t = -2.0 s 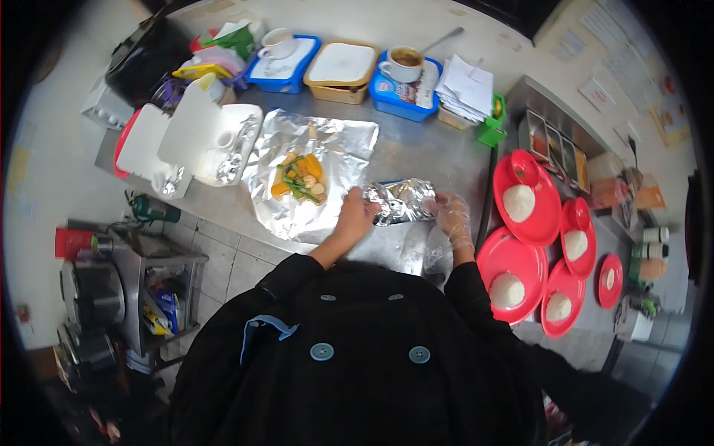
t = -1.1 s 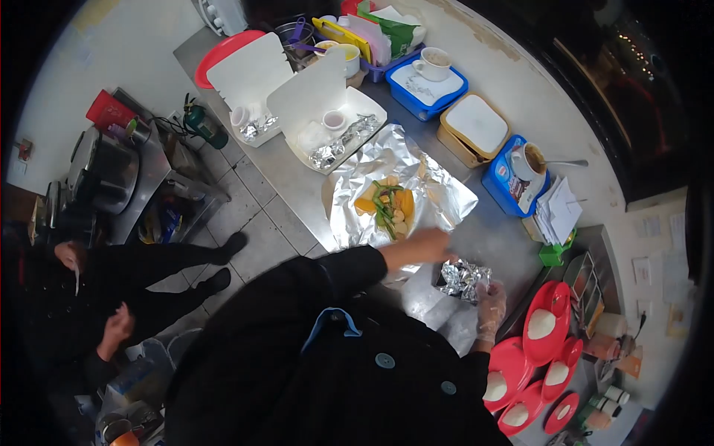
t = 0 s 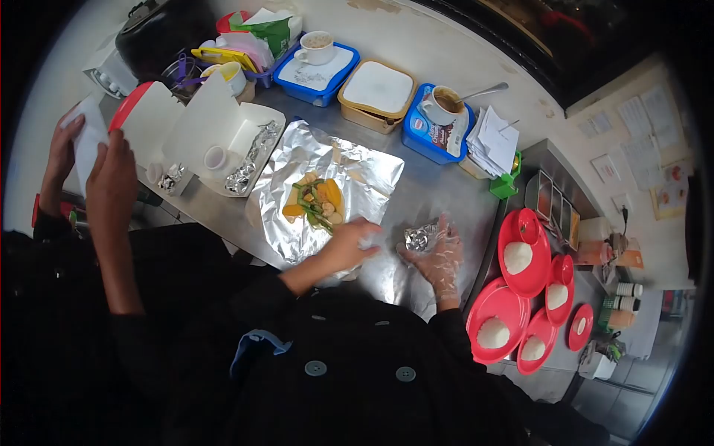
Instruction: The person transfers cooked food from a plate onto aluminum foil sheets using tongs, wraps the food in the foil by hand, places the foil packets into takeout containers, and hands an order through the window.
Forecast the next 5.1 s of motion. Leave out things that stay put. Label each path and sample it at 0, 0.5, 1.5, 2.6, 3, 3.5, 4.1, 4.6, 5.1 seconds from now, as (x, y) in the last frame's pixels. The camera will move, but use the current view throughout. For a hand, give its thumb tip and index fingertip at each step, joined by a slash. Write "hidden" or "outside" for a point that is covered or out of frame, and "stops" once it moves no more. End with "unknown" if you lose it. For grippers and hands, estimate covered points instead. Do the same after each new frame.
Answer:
foil food packet: (422, 239) (428, 239) (234, 135) (253, 136) stops
foil sheet with vegetables: (324, 195) (324, 195) (318, 212) (339, 200) (360, 232) (361, 230) (355, 229) (354, 232) (360, 245)
left hand: (379, 251)/(377, 230) (419, 239)/(408, 239) (281, 305)/(272, 288) (301, 266)/(296, 247) (318, 292)/(317, 287) (319, 259)/(317, 255) (310, 246)/(297, 223) (312, 251)/(306, 248) (305, 252)/(316, 250)
right hand: (405, 251)/(446, 217) (411, 254)/(447, 227) (253, 129)/(271, 94) (399, 248)/(393, 245) (432, 280)/(428, 273) (423, 249)/(425, 241) (418, 239)/(423, 218) (415, 236)/(413, 231) (422, 234)/(419, 238)

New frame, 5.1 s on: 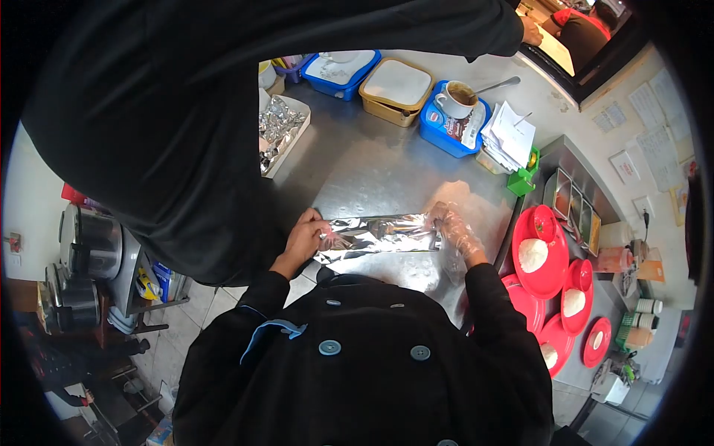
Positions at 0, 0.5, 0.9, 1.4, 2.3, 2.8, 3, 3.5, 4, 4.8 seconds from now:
foil sheet with vegetables: (377, 234) (381, 236) (380, 235) (380, 235) (380, 236) (380, 235) (381, 235) (417, 252) stops
white takeout box: (281, 128) (281, 128) (281, 128) (281, 128) (281, 128) (291, 123) (290, 125) (375, 151) (425, 172) (425, 172)
left hand: (319, 230)/(329, 228) (339, 242)/(328, 226) (353, 242)/(339, 221) (347, 244)/(335, 233) (360, 248)/(361, 236) (304, 152)/(296, 138) (299, 146)/(298, 142) (393, 209)/(398, 201) (403, 268)/(398, 232) (338, 180)/(336, 168)
right hand: (434, 221)/(430, 224) (429, 231)/(441, 228) (408, 237)/(410, 235) (415, 235)/(425, 232) (403, 248)/(409, 246) (397, 244)/(413, 235) (403, 245)/(411, 239) (447, 257)/(447, 251) (443, 267)/(447, 257) (441, 253)/(448, 253)

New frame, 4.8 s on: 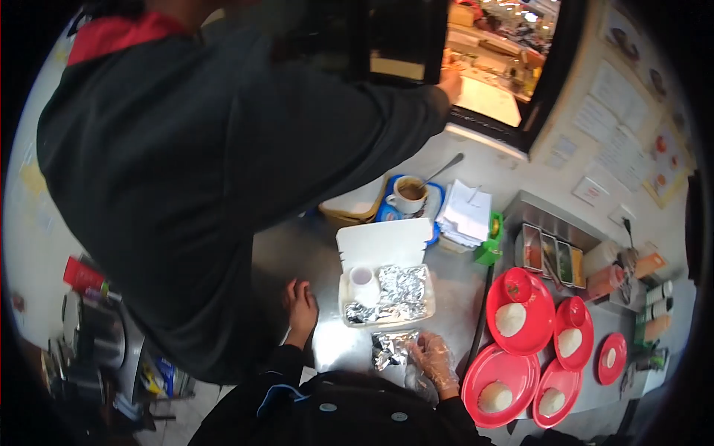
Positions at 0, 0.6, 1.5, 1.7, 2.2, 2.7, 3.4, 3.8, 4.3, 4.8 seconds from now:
foil sheet with vegetables: (394, 349) (392, 344) (393, 344) (391, 347) (392, 348) (407, 350) (421, 353) (391, 324) (323, 266) (320, 267)
white takeout box: hidden hidden hidden hidden hidden hidden (239, 252) (270, 254) (292, 271) (297, 265)
left hand: (310, 294)/(306, 284) (308, 296)/(305, 286) (308, 296)/(305, 286) (308, 296)/(306, 286) (309, 295)/(300, 280) (256, 237)/(234, 235) (278, 252)/(253, 251) (328, 301)/(303, 286) (339, 337)/(343, 318) (275, 275)/(269, 259)
right hand: (413, 345)/(420, 342) (414, 339)/(423, 338) (407, 341)/(417, 339) (405, 346)/(418, 344) (406, 351)/(409, 344) (423, 346)/(419, 338) (441, 344)/(435, 340) (411, 318)/(403, 310) (319, 269)/(333, 258) (322, 270)/(334, 262)

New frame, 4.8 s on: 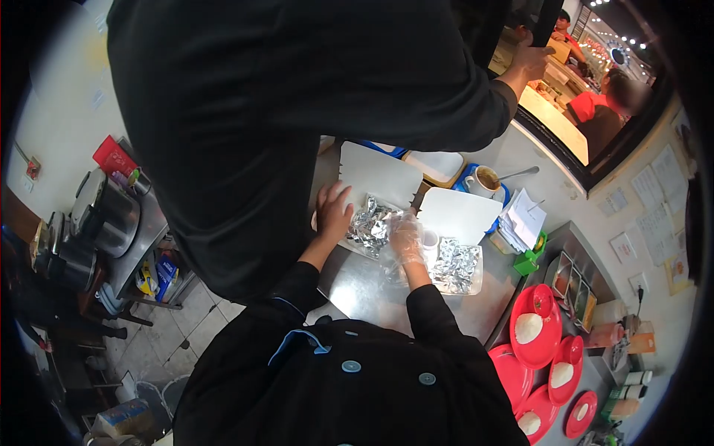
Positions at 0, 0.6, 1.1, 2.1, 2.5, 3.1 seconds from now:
foil sheet with vegetables: (377, 219) (385, 229) (359, 236) stops
white takeout box: (374, 203) (368, 203) (363, 211) (329, 232) (320, 235) (488, 103)
small plastic sauce cup: (336, 195) (336, 195) (336, 195) (336, 195) (313, 231) (491, 116)
black-framed sliding window pane: (508, 39) (508, 39) (555, 42) (456, 48) stops
left hand: (347, 205)/(349, 188) (382, 224)/(379, 212) (311, 219)/(313, 220) (293, 256)/(305, 253) (280, 263)/(292, 255) (436, 106)/(450, 108)
right hand: (394, 216)/(405, 213) (385, 237)/(391, 235) (580, 103)/(572, 106) (412, 257)/(414, 250) (324, 247)/(322, 240) (493, 292)/(498, 286)

